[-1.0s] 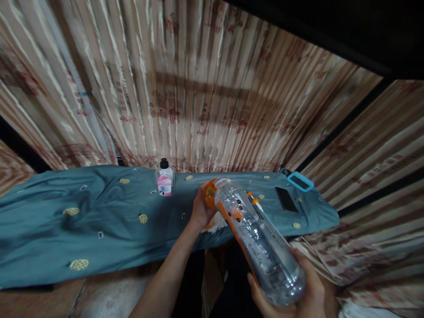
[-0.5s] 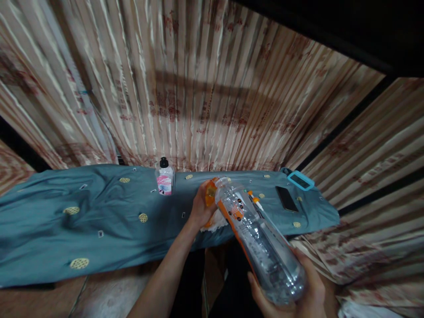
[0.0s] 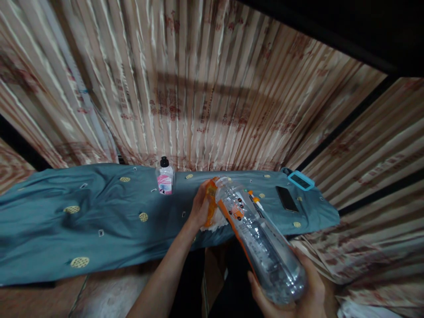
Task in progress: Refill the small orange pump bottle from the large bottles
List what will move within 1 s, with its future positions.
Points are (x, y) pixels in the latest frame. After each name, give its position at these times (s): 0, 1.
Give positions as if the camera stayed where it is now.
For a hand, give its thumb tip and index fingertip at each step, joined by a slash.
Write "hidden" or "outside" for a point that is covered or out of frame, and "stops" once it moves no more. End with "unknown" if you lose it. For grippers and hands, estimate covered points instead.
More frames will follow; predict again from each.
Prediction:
left hand: (210, 194)/(214, 182) (223, 201)/(213, 182)

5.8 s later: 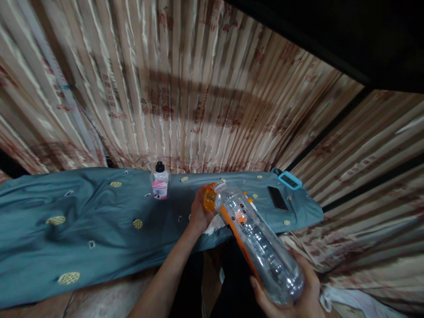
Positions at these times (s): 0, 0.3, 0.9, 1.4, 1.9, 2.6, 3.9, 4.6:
right hand: (257, 270)/(297, 251) (257, 272)/(294, 252) (255, 273)/(295, 253) (255, 275)/(294, 254) (256, 274)/(298, 253) (254, 275)/(296, 255) (247, 283)/(301, 263) (250, 274)/(301, 258)

